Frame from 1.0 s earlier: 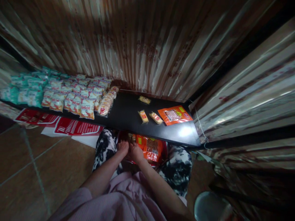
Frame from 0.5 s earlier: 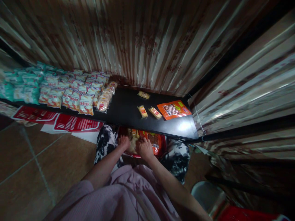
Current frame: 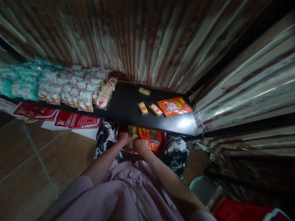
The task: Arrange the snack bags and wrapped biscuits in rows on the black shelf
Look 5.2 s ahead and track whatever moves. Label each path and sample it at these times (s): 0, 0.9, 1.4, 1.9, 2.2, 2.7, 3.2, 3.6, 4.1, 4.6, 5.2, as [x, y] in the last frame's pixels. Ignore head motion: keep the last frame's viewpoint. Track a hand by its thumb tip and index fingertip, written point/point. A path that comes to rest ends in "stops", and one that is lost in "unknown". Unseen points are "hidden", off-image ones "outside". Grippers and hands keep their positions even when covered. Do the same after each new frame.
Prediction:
round wrapped rice cracker with red label: hidden [134, 139] [135, 134] [134, 133] [134, 132] [133, 133] [132, 133] [134, 129] [134, 127] [136, 126] [140, 124]
left hand: [129, 137]/[128, 137] [133, 138]/[134, 133] [133, 132]/[135, 131] [137, 134]/[138, 129] [135, 131]/[137, 131] [132, 127]/[134, 130] [130, 128]/[134, 128] [128, 125]/[134, 125] [132, 125]/[134, 124] [133, 121]/[134, 121] [135, 125]/[135, 125]

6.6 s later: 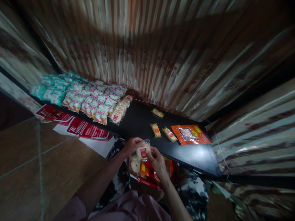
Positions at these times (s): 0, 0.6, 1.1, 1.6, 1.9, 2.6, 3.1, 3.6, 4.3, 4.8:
round wrapped rice cracker with red label: [143, 151] [133, 134] [120, 126] [116, 121] [115, 120] [115, 119] stops
left hand: [145, 143]/[144, 143] [127, 133]/[128, 131] [116, 128]/[118, 125] [111, 125]/[113, 120] [111, 124]/[113, 120] [113, 125]/[115, 121] [115, 123]/[114, 119] stops
right hand: [147, 150]/[147, 149] [134, 135]/[135, 136] [123, 128]/[124, 130] [119, 125]/[118, 125] [118, 123]/[117, 124] [118, 123]/[119, 121] [119, 122]/[120, 120] [119, 121]/[120, 120] [119, 122]/[120, 120] [122, 124]/[121, 120]

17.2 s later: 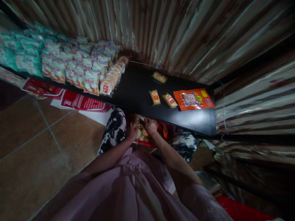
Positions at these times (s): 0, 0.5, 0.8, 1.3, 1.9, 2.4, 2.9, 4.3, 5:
round wrapped rice cracker with red label: [138, 131] [139, 130] [139, 131] [140, 130] [140, 129] [139, 128] [138, 128] [143, 132] [146, 127]
left hand: [136, 128]/[132, 122] [136, 128]/[135, 122] [135, 129]/[135, 123] [137, 132]/[138, 124] [135, 132]/[137, 124] [135, 130]/[134, 121] [136, 126]/[137, 123] [138, 130]/[138, 121] [140, 127]/[141, 122]
right hand: [145, 119]/[145, 119] [145, 124]/[144, 124] [143, 129]/[142, 128] [143, 132]/[140, 128] [145, 128]/[143, 123] [145, 128]/[142, 122] [143, 128]/[141, 124] [149, 128]/[149, 126] [160, 124]/[149, 123]

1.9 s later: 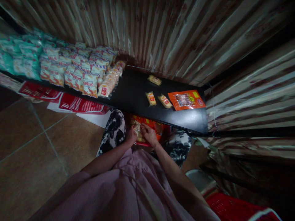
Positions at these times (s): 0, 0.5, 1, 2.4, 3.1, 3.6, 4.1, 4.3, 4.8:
round wrapped rice cracker with red label: [138, 130] [137, 129] [136, 128] [141, 132] [143, 127] [144, 124] [143, 122] [143, 119] [141, 116]
left hand: [133, 133]/[135, 125] [133, 130]/[132, 122] [134, 126]/[135, 123] [136, 130]/[136, 121] [138, 127]/[138, 123] [140, 126]/[141, 124] [143, 125]/[145, 124] [143, 123]/[144, 121] unknown
right hand: [143, 128]/[141, 123] [142, 128]/[139, 123] [140, 128]/[138, 125] [146, 128]/[146, 126] [156, 123]/[146, 123] [146, 127]/[144, 123] [144, 126]/[144, 124] [144, 125]/[144, 123] [139, 122]/[141, 119]

